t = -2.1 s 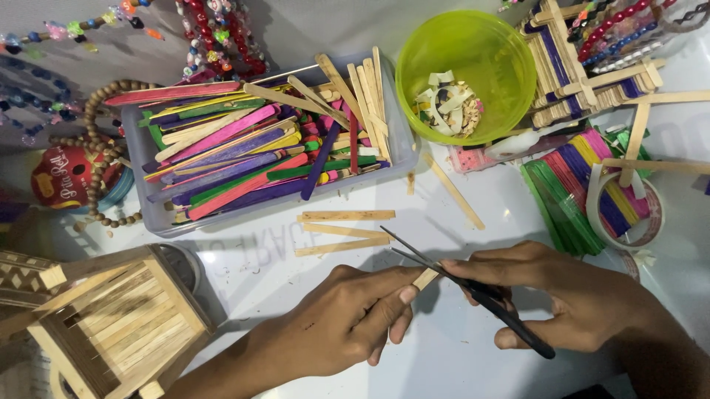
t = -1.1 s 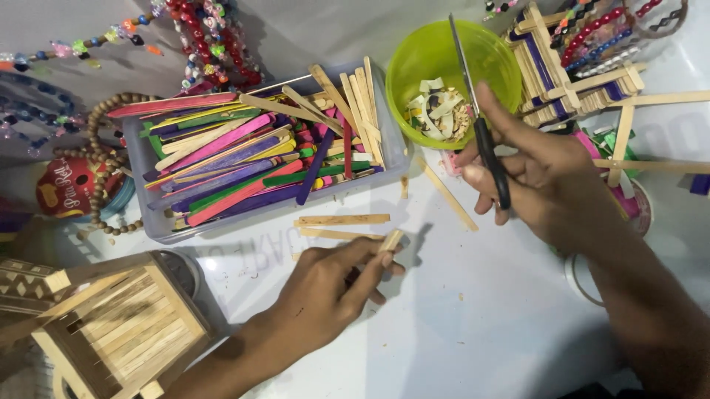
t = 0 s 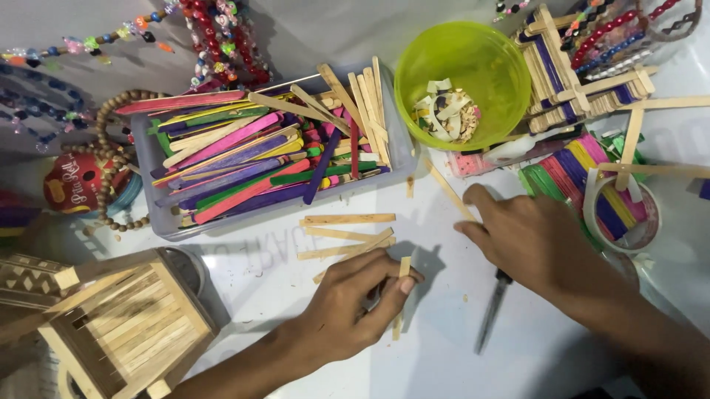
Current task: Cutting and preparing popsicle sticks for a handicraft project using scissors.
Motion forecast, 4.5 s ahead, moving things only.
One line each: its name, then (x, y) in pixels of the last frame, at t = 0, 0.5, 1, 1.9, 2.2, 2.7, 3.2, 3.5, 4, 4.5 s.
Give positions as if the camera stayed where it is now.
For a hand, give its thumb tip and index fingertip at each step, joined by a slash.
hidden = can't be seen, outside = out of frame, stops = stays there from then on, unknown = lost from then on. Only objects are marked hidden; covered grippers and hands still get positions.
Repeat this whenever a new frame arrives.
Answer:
black scissors with red-lined handles: (501, 286) (481, 255) (481, 255) (452, 265) (452, 260) (464, 216) (440, 255) stops
plain trimmed popsicle stick: (401, 297) (393, 271) (378, 260) (332, 219) (341, 220) (346, 230) (374, 256) stops
plain wooden popsicle stick: (450, 192) (449, 179) (395, 255) (342, 213) (351, 215) (358, 223) (387, 246) stops
left hand: (408, 281)/(416, 281) (383, 250)/(377, 274) (382, 241)/(391, 248) (337, 224)/(356, 222) (346, 229)/(361, 218) (352, 240)/(362, 206) (379, 259)/(391, 225) (382, 258)/(394, 222) stops
right hand: (461, 231)/(482, 206) (482, 217)/(485, 224) (403, 288)/(412, 293) (466, 277)/(461, 260) (491, 271)/(455, 255) (481, 281)/(458, 205) (457, 318)/(414, 227) (460, 310)/(419, 224) (461, 303)/(419, 224) (454, 302)/(418, 225)

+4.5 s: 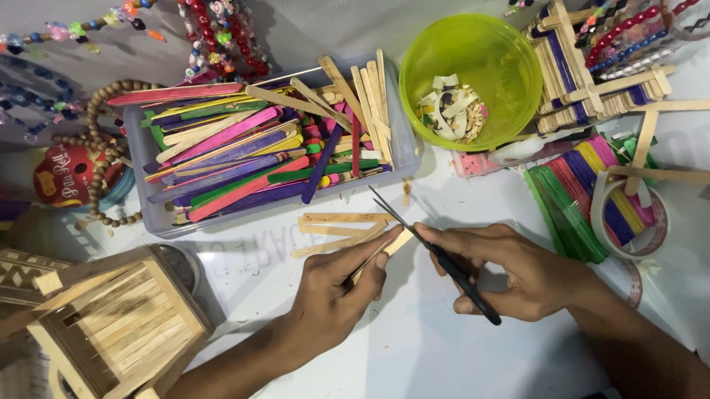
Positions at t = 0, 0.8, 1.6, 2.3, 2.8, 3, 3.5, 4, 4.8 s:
black scissors with red-lined handles: (439, 255) (468, 254) (460, 242) (434, 227) stops
plain trimmed popsicle stick: (374, 257) (378, 266) (350, 243) (383, 265) (381, 253) (384, 252) (388, 249) (393, 262) (395, 259)
plain wooden popsicle stick: (388, 248) (391, 259) (366, 253) (396, 261) (390, 239) (393, 237) (391, 246) (393, 260) (395, 258)
left hand: (381, 261)/(397, 226) (386, 270)/(403, 237) (361, 250)/(367, 230) (394, 260)/(389, 248) (368, 248)/(392, 235) (367, 247)/(389, 238) (372, 252)/(393, 227) (366, 265)/(360, 232) (373, 263)/(362, 247)
right hand: (453, 308)/(418, 228) (453, 284)/(446, 207) (488, 271)/(483, 266) (409, 300)/(421, 281) (420, 272)/(415, 244) (426, 268)/(420, 241) (422, 266)/(419, 251) (422, 279)/(414, 262) (420, 277)/(421, 269)

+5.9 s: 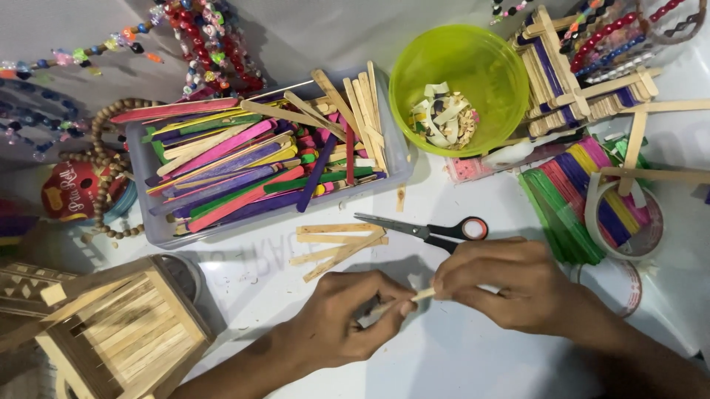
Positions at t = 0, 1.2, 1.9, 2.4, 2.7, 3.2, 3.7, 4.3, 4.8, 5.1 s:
black scissors with red-lined handles: (430, 232) (430, 232) (430, 232) (425, 230) (477, 244) (460, 266) (457, 267) (456, 264) stops
plain trimmed popsicle stick: (408, 300) (425, 255) (419, 284) (386, 260) (379, 257) (385, 262) stops
plain wooden popsicle stick: (417, 297) (431, 252) (425, 281) (397, 253) (391, 249) (397, 254) stops
left hand: (407, 304)/(406, 298) (371, 273)/(403, 254) (404, 286)/(420, 285) (377, 260)/(391, 257) (367, 262)/(378, 249) (370, 267)/(388, 247) (371, 266)/(392, 248) (373, 271)/(394, 252) stops
right hand: (438, 292)/(444, 293) (464, 245)/(467, 238) (423, 284)/(417, 283) (454, 254)/(426, 226) (513, 284)/(477, 238) (477, 331)/(437, 224) (476, 323)/(428, 230) (473, 322)/(428, 231) stops

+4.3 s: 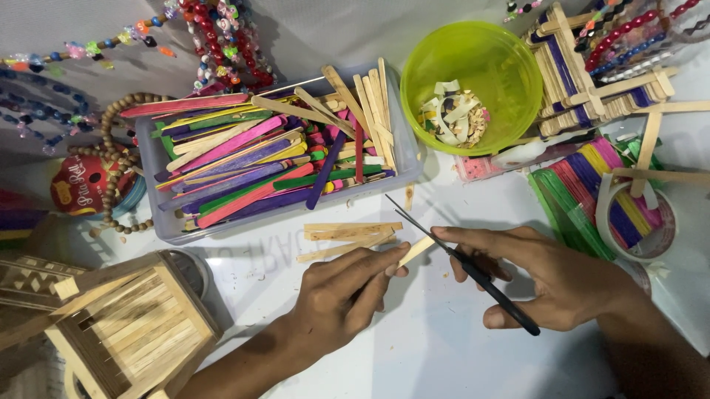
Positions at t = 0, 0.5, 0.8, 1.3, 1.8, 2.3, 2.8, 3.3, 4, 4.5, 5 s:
black scissors with red-lined handles: (466, 264) (465, 264) (461, 265) (462, 268) (496, 207) (503, 168) (492, 239) (477, 236) (478, 243) (479, 248) (479, 248)
plain trimmed popsicle stick: (398, 263) (398, 263) (397, 265) (398, 268) (399, 269) (398, 260) (393, 239) (419, 313) (417, 305) (346, 266) (399, 285)
plain wooden popsicle stick: (408, 255) (408, 256) (407, 257) (408, 261) (409, 264) (408, 258) (390, 240) (361, 265) hidden hidden hidden
plain wooden popsicle stick: (294, 111) (294, 111) (294, 111) (294, 111) (294, 111) (294, 111) (294, 111) (294, 111) (278, 107) (334, 167) (420, 276)
left hand: (383, 269)/(404, 251) (383, 268)/(404, 249) (384, 268)/(401, 251) (386, 272)/(405, 252) (387, 272)/(404, 254) (386, 267)/(402, 249) (373, 248)/(392, 230) (395, 325)/(396, 310) (405, 306)/(412, 303) (372, 261)/(380, 264) (416, 290)/(403, 298)
right hand: (482, 322)/(437, 230) (477, 320)/(436, 228) (477, 322)/(436, 229) (477, 329)/(437, 236) (484, 262)/(496, 161) (487, 213)/(505, 119) (499, 289)/(491, 242) (505, 270)/(488, 238) (302, 115)/(309, 104) (341, 124)/(368, 4) (437, 282)/(433, 251)

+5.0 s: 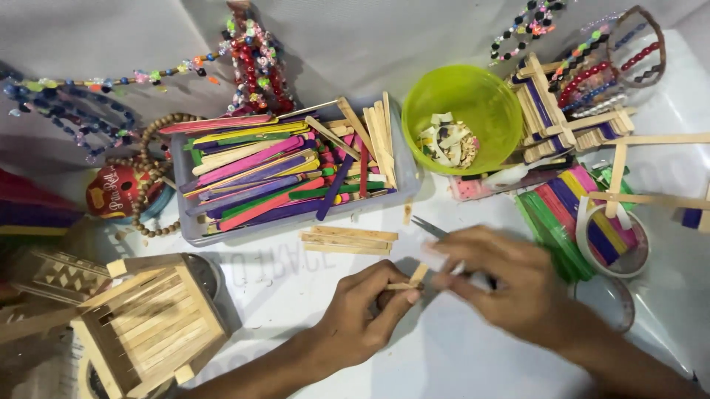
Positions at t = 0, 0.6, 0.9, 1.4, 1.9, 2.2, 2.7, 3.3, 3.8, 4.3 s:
black scissors with red-lined handles: (438, 233) (484, 266) (497, 271) (449, 280) (448, 280) (448, 280) (446, 280) (478, 269) (504, 207) (477, 248)
plain trimmed popsicle stick: (399, 287) (375, 268) (372, 270) (373, 269) (376, 268) (376, 267) (377, 271) (376, 273) (370, 268) (383, 273)
plain wooden popsicle stick: (418, 275) (394, 255) (397, 259) (401, 260) (404, 259) (405, 259) (407, 263) (408, 263) (393, 252) (403, 262)
left hand: (414, 291)/(403, 300) (394, 269)/(405, 249) (391, 271)/(406, 255) (395, 269)/(409, 262) (403, 266)/(404, 292) (404, 266)/(394, 307) (407, 271)/(399, 306) (403, 272)/(415, 278) (392, 265)/(406, 243) (402, 274)/(411, 274)
right hand: (433, 282)/(430, 253) (511, 299)/(489, 260) (506, 332)/(483, 261) (464, 336)/(421, 248) (458, 330)/(422, 249) (459, 331)/(422, 250) (461, 338)/(431, 250) (465, 297)/(452, 235) (497, 256)/(506, 199) (482, 279)/(470, 252)

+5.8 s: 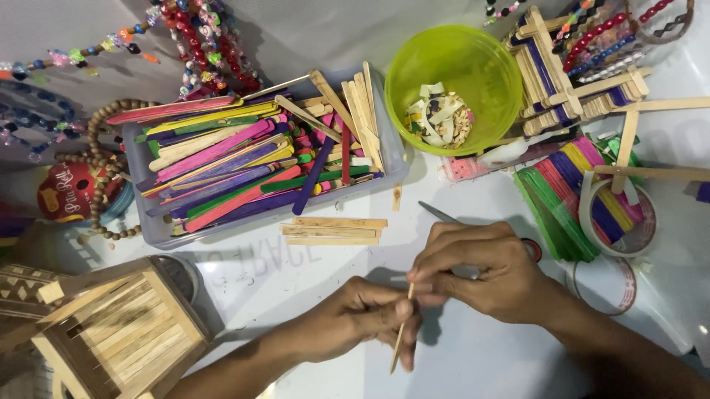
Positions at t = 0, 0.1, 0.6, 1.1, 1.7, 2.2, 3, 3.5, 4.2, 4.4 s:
black scissors with red-lined handles: (460, 225) (460, 225) (460, 225) (460, 225) (460, 225) (460, 225) (466, 280) (444, 296) (441, 293) (439, 292)
plain trimmed popsicle stick: (402, 327) (401, 335) (387, 266) (361, 261) (361, 264) (365, 269) (386, 271) stops
plain wooden popsicle stick: (402, 327) (401, 335) (387, 266) (361, 261) (361, 264) (365, 269) (392, 265) (397, 268) stops
left hand: (410, 308)/(409, 342) (410, 318)/(412, 351) (353, 259)/(386, 216) (341, 243)/(380, 242) (336, 231)/(358, 251) (351, 238)/(369, 271) (377, 271)/(412, 267) (382, 276)/(398, 278) (384, 276)/(405, 269) (384, 275)/(405, 267)
right hand: (414, 289)/(411, 276) (417, 299)/(408, 282) (439, 333)/(434, 329) (386, 306)/(393, 309) (388, 323)/(386, 304) (423, 314)/(404, 284) (488, 334)/(462, 256) (462, 356)/(414, 259) (455, 345)/(412, 262) (456, 348)/(410, 265)

